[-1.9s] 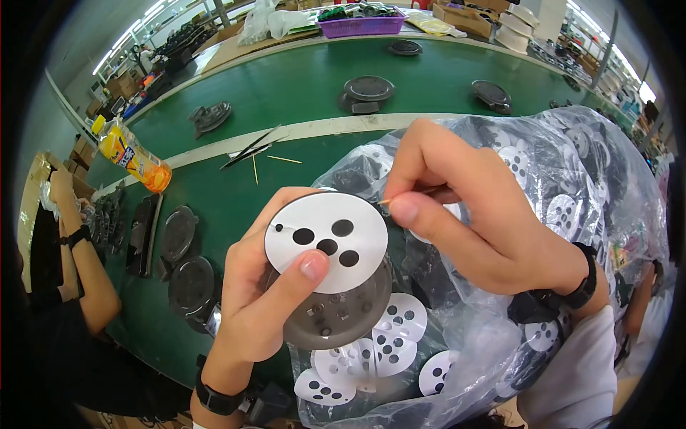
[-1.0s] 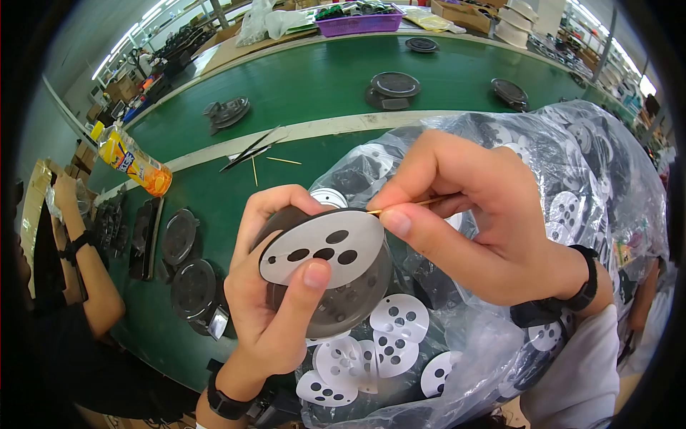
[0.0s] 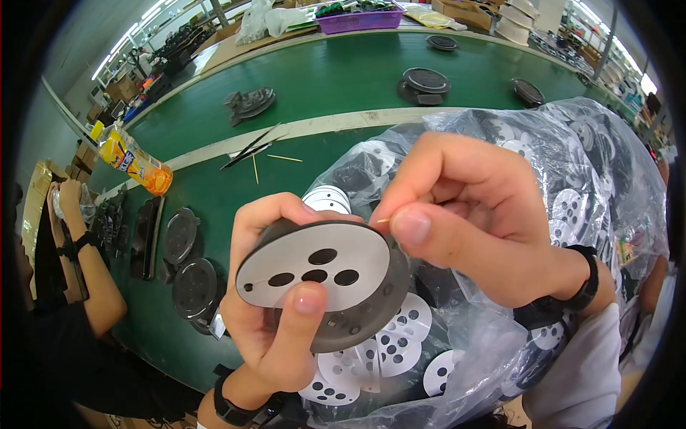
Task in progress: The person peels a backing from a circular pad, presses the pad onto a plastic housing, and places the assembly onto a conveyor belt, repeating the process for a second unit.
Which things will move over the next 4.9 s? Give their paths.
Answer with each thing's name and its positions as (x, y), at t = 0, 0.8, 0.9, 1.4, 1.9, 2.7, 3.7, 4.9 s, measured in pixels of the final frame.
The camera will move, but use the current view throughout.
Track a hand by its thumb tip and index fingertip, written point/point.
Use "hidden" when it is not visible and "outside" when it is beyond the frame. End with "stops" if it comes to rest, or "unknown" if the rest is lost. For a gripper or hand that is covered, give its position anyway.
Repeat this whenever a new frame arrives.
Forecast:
smoky translucent plastic housing: (341, 309) (343, 311) (343, 309) (326, 292) (341, 295) (333, 311) (301, 235) (269, 239)
black circular adhesive pad: (314, 267) (317, 272) (317, 270) (325, 266) (335, 274) (335, 260) (342, 258) (362, 277)
white perforated backing paper: (314, 268) (316, 274) (316, 271) (323, 267) (336, 277) (361, 284) (359, 354) (359, 354)
wooden toothpick: (402, 217) (419, 212) (419, 211) (415, 226) (390, 233) hidden hidden (373, 244)
left hand: (315, 291)/(311, 221) (317, 286)/(299, 206) (316, 284)/(313, 217) (322, 272)/(325, 241) (347, 283)/(349, 267) (314, 253)/(367, 252) (327, 273)/(329, 240) (351, 280)/(306, 226)
right hand: (402, 232)/(394, 229) (407, 238)/(393, 233) (408, 235)/(394, 229) (409, 227)/(405, 221) (380, 249)/(404, 229) (421, 259)/(402, 288) (370, 212)/(385, 234) (364, 258)/(347, 277)

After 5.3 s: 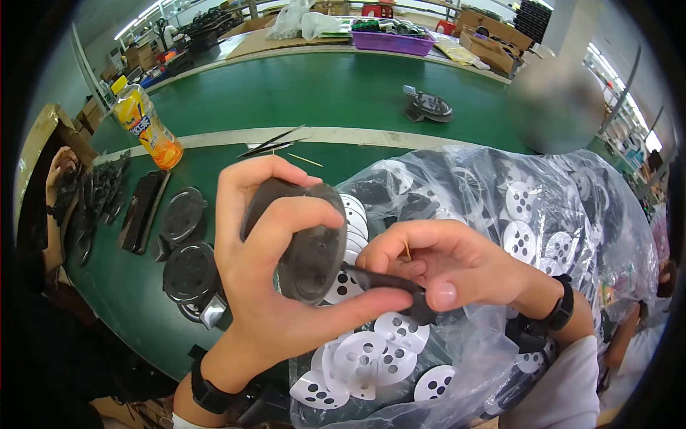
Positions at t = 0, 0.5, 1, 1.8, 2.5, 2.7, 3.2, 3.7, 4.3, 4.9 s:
smoky translucent plastic housing: (309, 245) (331, 253) (364, 194) (328, 254) (294, 276) (290, 275) (278, 263) (371, 255) (393, 254) (395, 256)
black circular adhesive pad: (394, 290) (408, 240) (454, 163) (403, 233) (380, 245) (371, 250) (375, 263) (406, 270) (408, 268) (413, 269)
wooden toothpick: (407, 251) hidden hidden hidden hidden hidden (441, 305) (474, 291) (472, 295) (475, 268)
left hand: (390, 293)/(326, 214) (243, 268)/(290, 189) (315, 223)/(269, 141) (312, 229)/(337, 224) (304, 239)/(357, 239) (293, 235)/(356, 232) (280, 280)/(357, 262) (324, 291)/(363, 265) (346, 276)/(370, 241) (370, 275)/(367, 232)
right hand: (411, 281)/(370, 268) (417, 226)/(386, 233) (476, 150)/(439, 156) (455, 211)/(401, 221) (425, 226)/(395, 224) (419, 233)/(389, 227) (437, 287)/(400, 258) (456, 316)/(408, 253) (460, 300)/(423, 259) (412, 303)/(421, 243)

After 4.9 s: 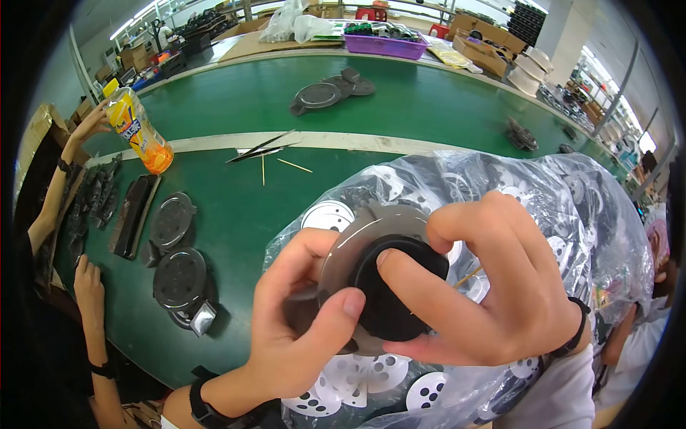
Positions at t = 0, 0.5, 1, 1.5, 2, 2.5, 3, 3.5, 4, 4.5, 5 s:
smoky translucent plastic housing: (375, 279) (488, 255) (449, 256) (476, 83) (517, 86) stops
black circular adhesive pad: (397, 287) (496, 267) (455, 257) (478, 81) (518, 85) stops
wooden toothpick: (465, 279) (459, 235) (452, 198) (439, 187) (430, 179) (391, 259) (395, 247) (401, 230) (403, 248) (404, 252) hidden
black circular adhesive pad: (332, 286) (332, 286) (332, 286) (332, 286) (332, 286) (334, 272) (328, 258) (331, 257) (333, 272) (339, 276) (334, 288)
white perforated backing paper: (332, 286) (332, 286) (332, 286) (332, 286) (332, 286) (334, 272) (328, 258) (330, 257) (330, 274) (335, 278) (338, 297)
left hand: (357, 287)/(354, 243) (382, 309)/(359, 234) (391, 298)/(362, 229) (316, 216)/(290, 169) (335, 254)/(331, 224) (333, 285)/(336, 243) (336, 266)/(322, 236) (359, 252)/(349, 239) (356, 274)/(350, 240) (359, 281)/(351, 249) (359, 297)/(348, 265)
right hand: (401, 314)/(409, 255) (459, 226)/(457, 181) (423, 202)/(409, 230) (491, 107)/(485, 122) (431, 194)/(419, 192) (403, 271)/(402, 264) (409, 235)/(404, 236) (420, 227)/(407, 226) (427, 244)/(411, 240) (428, 247)/(410, 247) (431, 268)/(410, 267)

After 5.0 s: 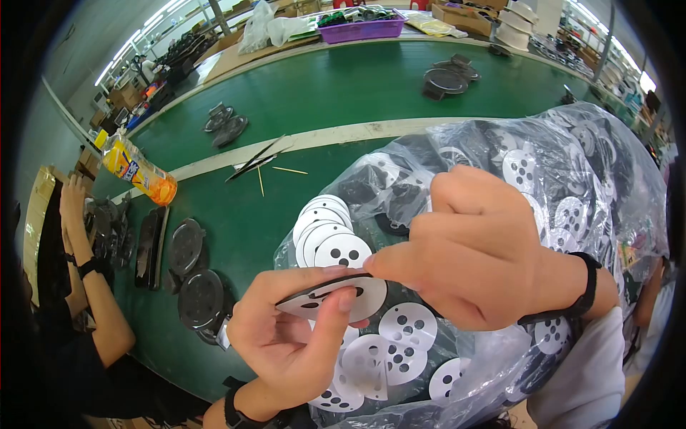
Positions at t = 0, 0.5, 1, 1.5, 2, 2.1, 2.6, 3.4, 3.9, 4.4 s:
wooden toothpick: hidden hidden hidden (415, 321) (409, 278) (410, 270) (413, 231) (436, 180) (442, 233) (458, 199)
black circular adhesive pad: (327, 292) (345, 291) (343, 272) (277, 235) (405, 327) (416, 351) (358, 283) (386, 221) (341, 255) (375, 228)
white perforated backing paper: (334, 299) (353, 296) (364, 292) (346, 356) stops
smoky translucent plastic housing: (187, 247) (187, 247) (187, 247) (187, 247) (187, 247) (187, 247) (187, 247) (200, 230) (285, 251) (263, 234)
left hand: (345, 300)/(329, 271) (366, 311)/(347, 277) (318, 263)/(326, 267) (234, 217)/(241, 228) (382, 336)/(372, 332) (392, 370)/(385, 370) (222, 289)/(224, 212) (202, 213)/(181, 181) (230, 235)/(258, 168) (214, 264)/(217, 178)
right hand: (415, 263)/(387, 266) (393, 289)/(403, 262) (413, 290)/(396, 283) (381, 336)/(402, 306) (421, 339)/(373, 310) (434, 374)/(378, 342) (408, 305)/(372, 268) (410, 190)/(380, 212) (398, 281)/(358, 262) (411, 206)/(367, 211)

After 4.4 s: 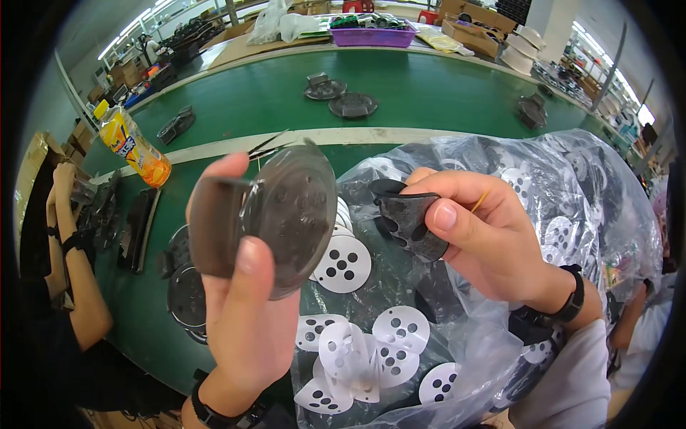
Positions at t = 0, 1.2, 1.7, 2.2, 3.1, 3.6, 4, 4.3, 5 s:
wooden toothpick: (479, 202) (465, 221) (466, 225) (473, 228) (457, 189) (454, 190) (447, 231) (451, 229) (462, 225)
black circular adhesive pad: (409, 220) (391, 213) (388, 212) (376, 231) (381, 252) (391, 249) (375, 280) (365, 268) (378, 225)
smoky translucent plastic housing: (281, 220) (342, 234) (344, 236) (345, 231) (352, 234) (346, 234) (343, 236) (327, 236) (345, 242)
left hand: (230, 245)/(237, 157) (380, 319)/(317, 266) (385, 323)/(323, 268) (389, 310)/(325, 258) (344, 302)/(312, 243) (323, 284)/(319, 254) (367, 279)/(314, 251) (359, 277)/(306, 251) (337, 324)/(335, 255)
right hand: (439, 204)/(390, 206) (408, 238)/(375, 204) (398, 253)/(378, 210) (404, 261)/(382, 211) (419, 223)/(383, 219) (421, 221)/(378, 211) (387, 287)/(378, 249) (383, 316)/(369, 249) (399, 234)/(376, 219)

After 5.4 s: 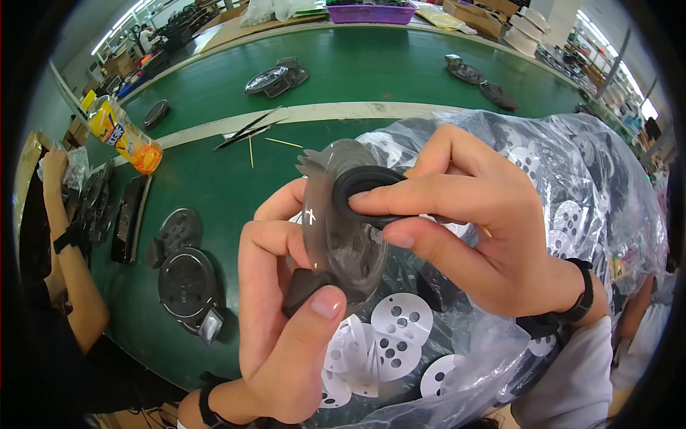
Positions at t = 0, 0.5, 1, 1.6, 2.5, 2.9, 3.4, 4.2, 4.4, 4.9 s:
wooden toothpick: hidden hidden hidden hidden (497, 99) (468, 143) (393, 238) (394, 256) (392, 258) (395, 252)
black circular adhesive pad: (370, 197) (383, 211) (379, 219) (418, 218) (537, 58) stops
smoky translucent plastic housing: (342, 225) (357, 217) (360, 203) (411, 212) (535, 59) stops
circular pad with white backing: (340, 251) (340, 251) (340, 251) (340, 251) (340, 251) (337, 250) (321, 241) (320, 285) (318, 279) (322, 272)
left hand: (335, 322)/(329, 234) (337, 286)/(330, 217) (344, 270)/(320, 236) (341, 251)/(295, 227) (286, 196)/(288, 179) (338, 261)/(328, 225) (350, 241)/(321, 204) (350, 294)/(291, 248) (347, 285)/(294, 246) (347, 279)/(307, 232)
right hand: (401, 240)/(373, 204) (389, 264)/(376, 205) (418, 223)/(382, 204) (421, 189)/(422, 144) (461, 101)/(453, 109) (409, 270)/(420, 242) (420, 223)/(421, 215) (446, 269)/(400, 245) (445, 262)/(407, 243) (445, 255)/(405, 248)

